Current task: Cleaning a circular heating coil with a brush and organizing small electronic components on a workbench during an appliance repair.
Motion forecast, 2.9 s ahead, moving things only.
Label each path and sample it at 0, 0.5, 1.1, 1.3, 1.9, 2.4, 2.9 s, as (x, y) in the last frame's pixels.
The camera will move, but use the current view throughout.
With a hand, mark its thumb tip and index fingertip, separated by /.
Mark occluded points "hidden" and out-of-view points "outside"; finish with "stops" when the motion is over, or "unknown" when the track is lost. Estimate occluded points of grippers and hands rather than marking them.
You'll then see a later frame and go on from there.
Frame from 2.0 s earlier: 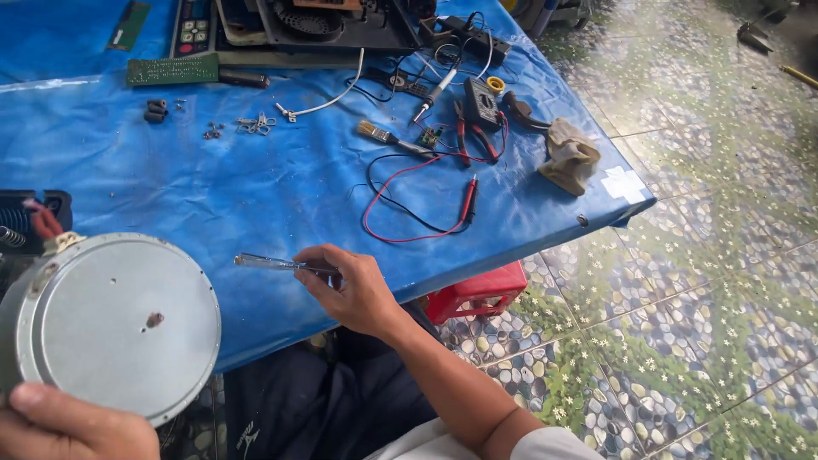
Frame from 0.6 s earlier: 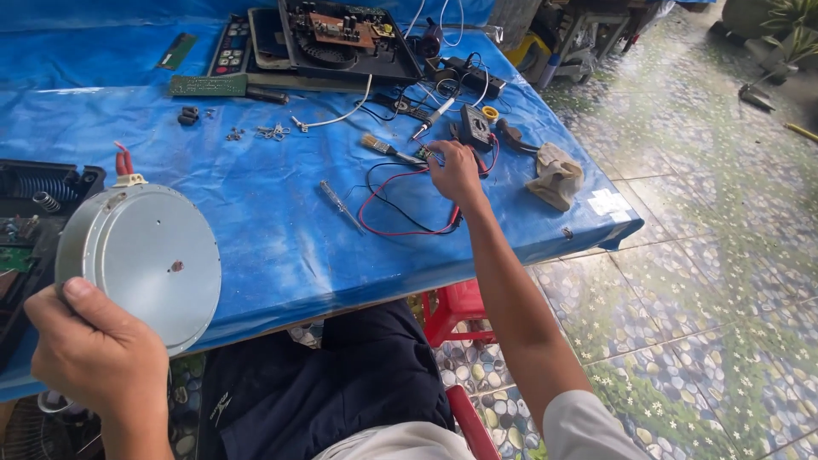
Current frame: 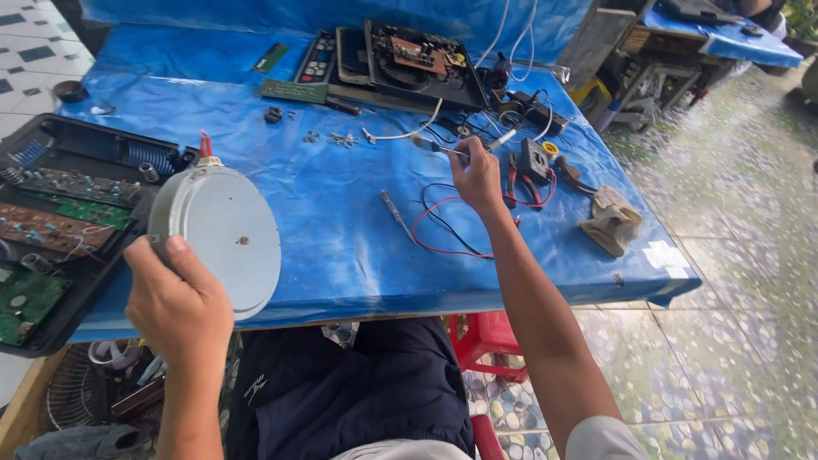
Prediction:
round metal heating coil plate: (217, 240) (226, 240) (241, 240) (244, 232) (243, 230) (233, 244) (207, 235)
black-handled paintbrush: (441, 148) (281, 246) (328, 287) (336, 257) (319, 284) (314, 308) (342, 226)
left hand: (168, 240)/(157, 247) (183, 223)/(185, 234) (215, 230)/(209, 245) (224, 224)/(219, 240) (208, 220)/(209, 238) (195, 224)/(201, 237) (160, 232)/(170, 242)
right hand: (446, 154)/(453, 152) (310, 241)/(297, 236) (348, 264)/(329, 281) (367, 253)/(339, 264) (343, 260)/(319, 275) (334, 268)/(316, 292) (353, 180)/(338, 215)

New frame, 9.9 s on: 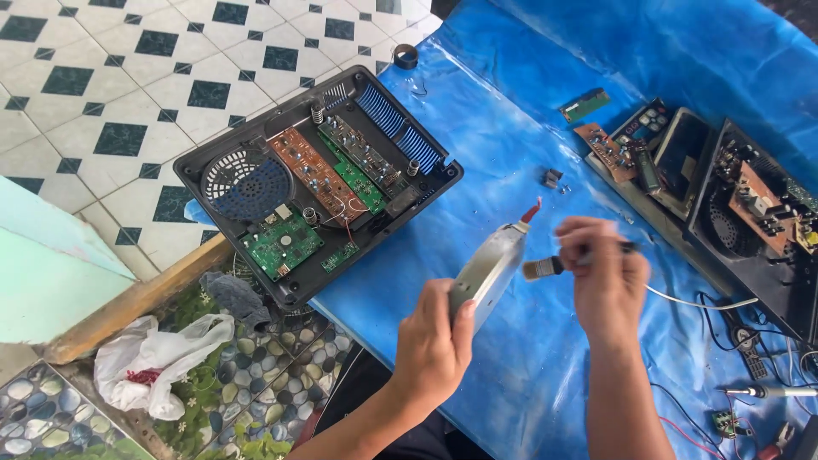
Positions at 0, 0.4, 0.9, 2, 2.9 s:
round metal heating coil plate: (487, 277) (508, 273) (516, 272) (501, 285) (523, 284)
black-handled paintbrush: (575, 259) (616, 283) (627, 289) (595, 399) (610, 393)
left hand: (465, 303)/(458, 290) (502, 289)/(487, 281) (520, 293)/(495, 289) (480, 267)/(465, 267) (508, 277)/(490, 267)
right hand: (592, 229)/(556, 246) (682, 279)/(607, 263) (656, 277)/(607, 287) (607, 394)/(589, 384) (607, 397)/(591, 386)

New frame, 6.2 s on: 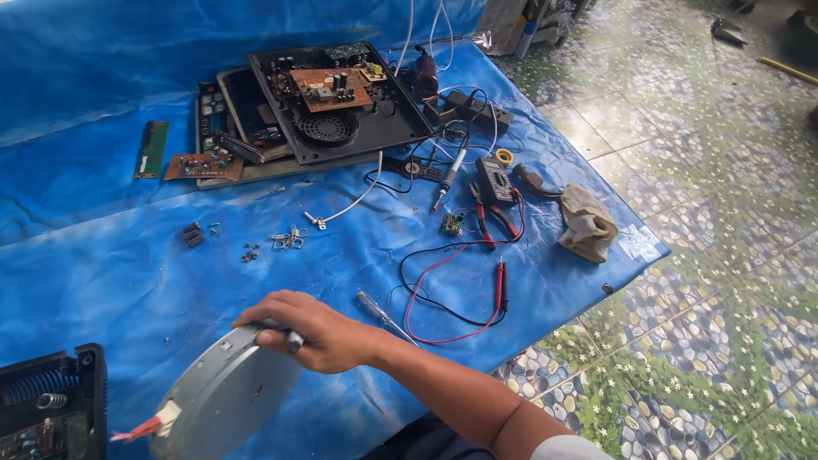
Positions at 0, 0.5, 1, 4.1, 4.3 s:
round metal heating coil plate: (230, 394) (196, 429) (226, 427) outside outside
black-handled paintbrush: (293, 336) (269, 372) (272, 351) (318, 417) (336, 417)
right hand: (260, 332)/(233, 319) (225, 415)/(183, 401) (267, 349)/(254, 344) (282, 393)/(293, 405) (298, 390)/(304, 403)

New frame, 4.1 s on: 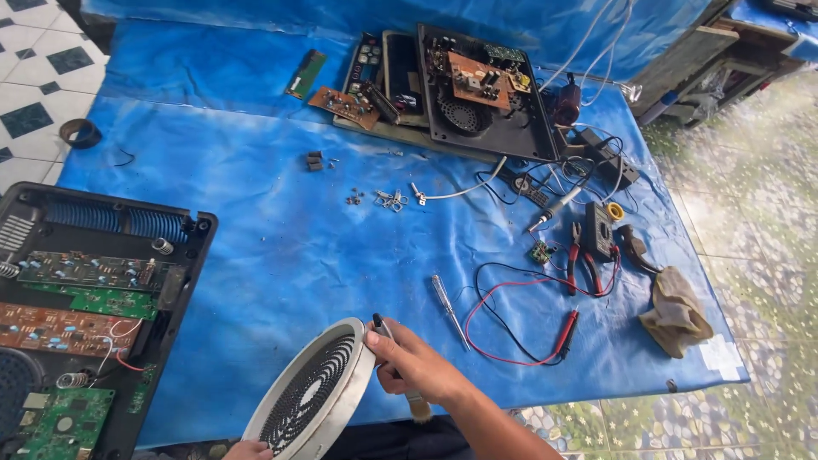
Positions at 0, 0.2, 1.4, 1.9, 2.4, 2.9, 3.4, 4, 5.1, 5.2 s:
round metal heating coil plate: (311, 394) (327, 395) (331, 393) (331, 395) (331, 394) (330, 393) (329, 394) (330, 393) (333, 389) (331, 386)
black-handled paintbrush: (400, 368) (409, 376) (392, 256) stops
bunch of small metal clips: (391, 201) (391, 201) (391, 201) (387, 197) (391, 191) (393, 190) (385, 194) (376, 179) stops
right hand: (371, 332)/(366, 347) (378, 336)/(373, 350) (390, 242)/(393, 213) (389, 196)/(383, 194) (395, 188)/(380, 180) (385, 193)/(376, 191) (384, 203)/(371, 190) (371, 198)/(369, 191) (352, 180)/(354, 158) (341, 179)/(350, 147)

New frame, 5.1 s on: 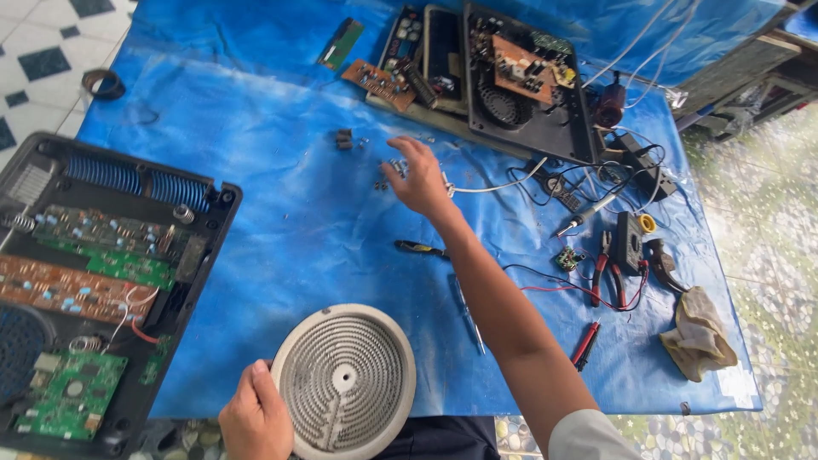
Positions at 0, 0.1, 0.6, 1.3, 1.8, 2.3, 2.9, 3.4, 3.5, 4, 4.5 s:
right hand: (381, 167)/(386, 143) (370, 164)/(382, 131) (341, 163)/(342, 126) (339, 152)/(329, 139) (338, 155)/(325, 135) (338, 159)/(327, 149) (351, 114)/(345, 99) (343, 143)/(337, 126) (336, 149)/(332, 133) (362, 107)/(346, 102) (352, 137)/(345, 127)

